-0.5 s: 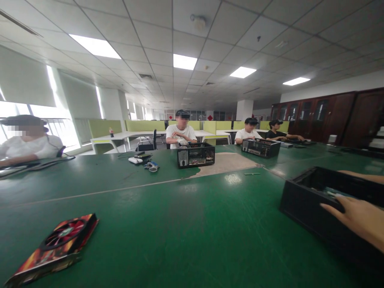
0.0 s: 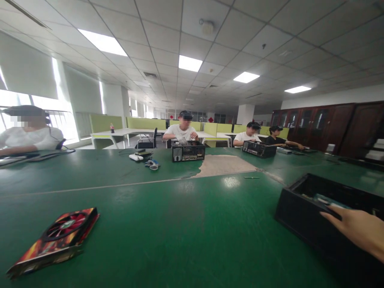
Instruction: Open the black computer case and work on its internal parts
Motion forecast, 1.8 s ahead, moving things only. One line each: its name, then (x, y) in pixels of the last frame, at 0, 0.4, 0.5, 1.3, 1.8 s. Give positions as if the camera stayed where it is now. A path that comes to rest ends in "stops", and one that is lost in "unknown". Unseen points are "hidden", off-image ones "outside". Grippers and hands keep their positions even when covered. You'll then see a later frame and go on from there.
black computer case with teal fan and blue board: hidden (340, 236) (351, 239) (336, 238) (300, 253)

